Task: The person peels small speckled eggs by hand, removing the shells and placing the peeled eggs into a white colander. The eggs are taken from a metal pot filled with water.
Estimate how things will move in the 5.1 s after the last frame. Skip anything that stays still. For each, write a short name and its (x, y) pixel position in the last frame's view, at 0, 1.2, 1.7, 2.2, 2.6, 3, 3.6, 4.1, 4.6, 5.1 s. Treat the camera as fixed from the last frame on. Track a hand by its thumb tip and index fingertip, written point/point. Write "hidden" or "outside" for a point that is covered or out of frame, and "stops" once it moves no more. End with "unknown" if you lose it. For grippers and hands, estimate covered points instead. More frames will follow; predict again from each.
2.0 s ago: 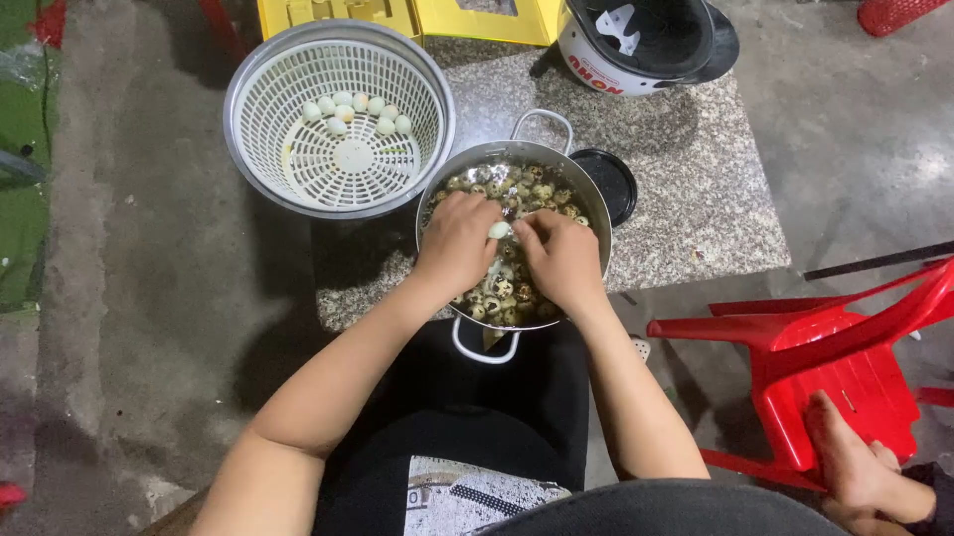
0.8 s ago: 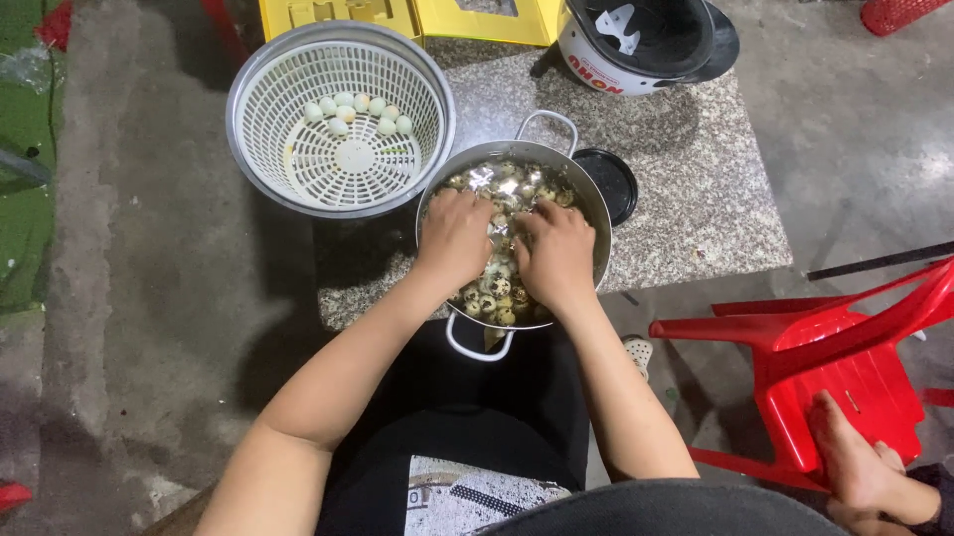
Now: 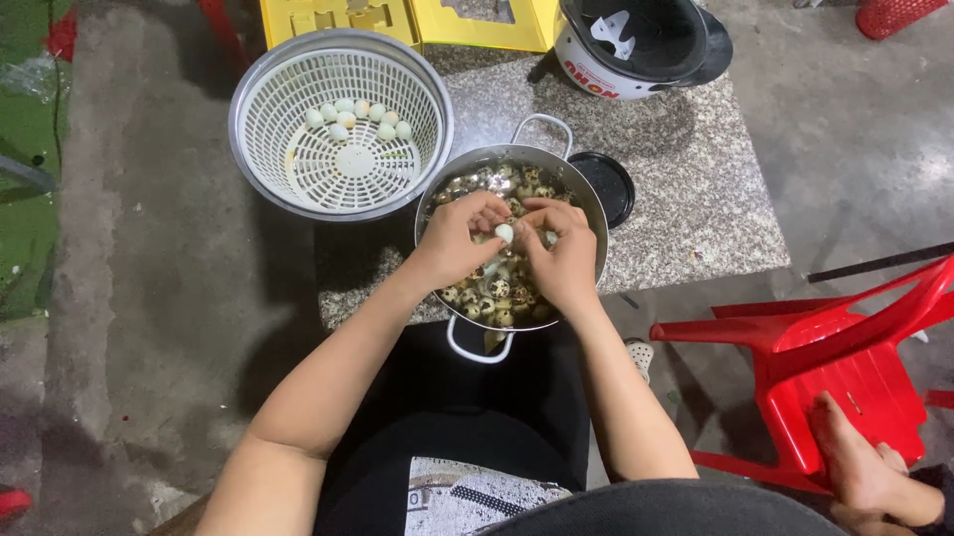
small quail egg: (504, 234) (297, 128) stops
small quail egg: hidden hidden hidden hidden (499, 224) (493, 253) stops
right hand: (520, 222)/(519, 230) (498, 238)/(499, 236) (500, 236)/(502, 232) (503, 225)/(499, 210) (498, 230)/(498, 209) (495, 253)/(495, 236) (489, 274)/(485, 260) (517, 248)/(513, 240) (515, 252)/(510, 247) (517, 252)/(509, 246)

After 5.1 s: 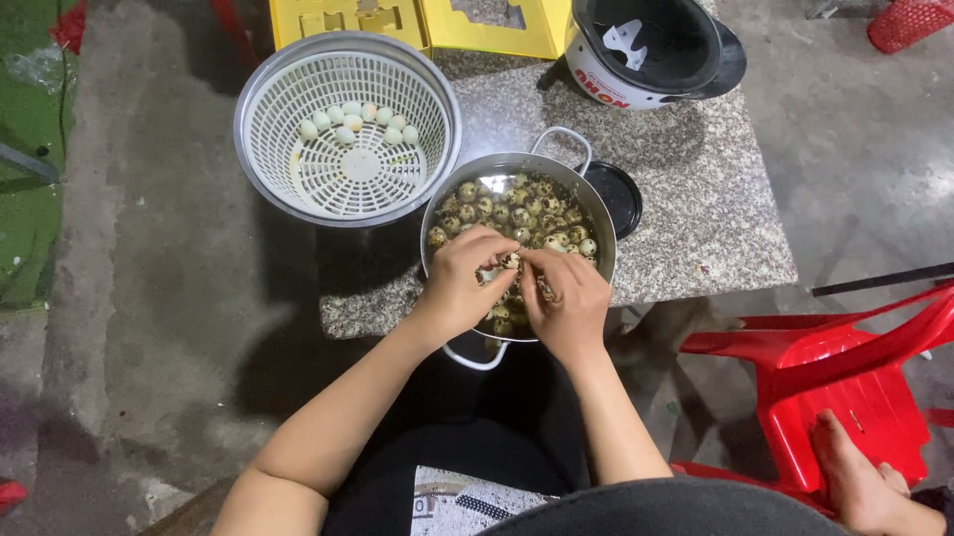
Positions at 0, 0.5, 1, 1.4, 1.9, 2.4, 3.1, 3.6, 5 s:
right hand: (529, 262)/(520, 255) (544, 258)/(541, 260) (548, 257)/(543, 266) (531, 261)/(526, 256) (543, 258)/(535, 257) (540, 259)/(535, 257) (534, 258)/(528, 258) (531, 258)/(535, 258) (546, 257)/(537, 261)

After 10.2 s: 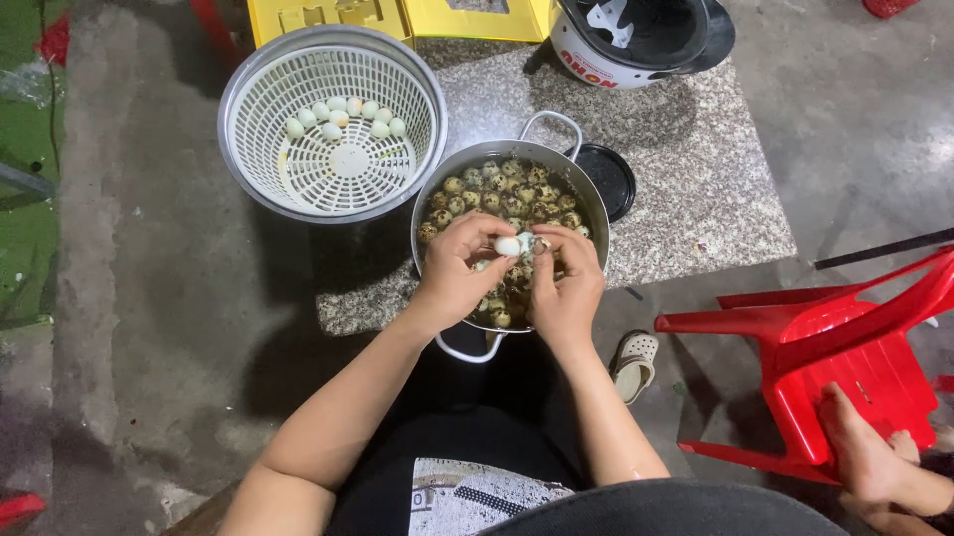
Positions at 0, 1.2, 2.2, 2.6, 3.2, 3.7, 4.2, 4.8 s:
small quail egg: (508, 246) (424, 162) (355, 122) stops
small quail egg: hidden hidden (494, 245) (471, 307) (506, 254) (498, 249) (507, 248) (512, 251)
left hand: (512, 258)/(513, 231) (426, 171)/(438, 150) (486, 258)/(489, 234) (469, 245)/(481, 238) (499, 264)/(514, 237) (496, 258)/(508, 235) (505, 262)/(513, 236) (514, 263)/(513, 239)
right hand: (543, 241)/(530, 244) (527, 224)/(521, 209) (496, 254)/(500, 230) (473, 319)/(467, 296) (522, 250)/(510, 236) (511, 250)/(504, 245) (539, 243)/(532, 241) (539, 245)/(528, 240)

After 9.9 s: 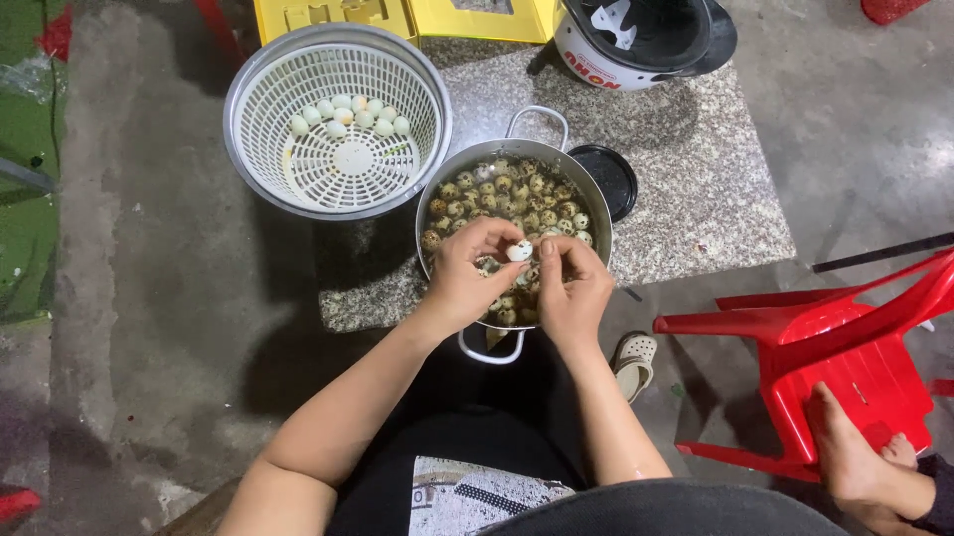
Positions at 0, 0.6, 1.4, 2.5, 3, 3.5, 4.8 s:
small quail egg: (519, 250) (520, 252) (514, 251) (472, 203) (323, 119) stops
left hand: (524, 264)/(520, 234) (524, 266)/(529, 235) (519, 266)/(523, 232) (472, 213)/(489, 185) (474, 220)/(481, 208) (485, 235)/(492, 226) (508, 259)/(520, 241)
right hand: (549, 240)/(536, 248) (554, 241)/(541, 247) (569, 237)/(556, 242) (532, 232)/(532, 221) (516, 217)/(522, 202) (510, 217)/(508, 205) (516, 244)/(505, 243)

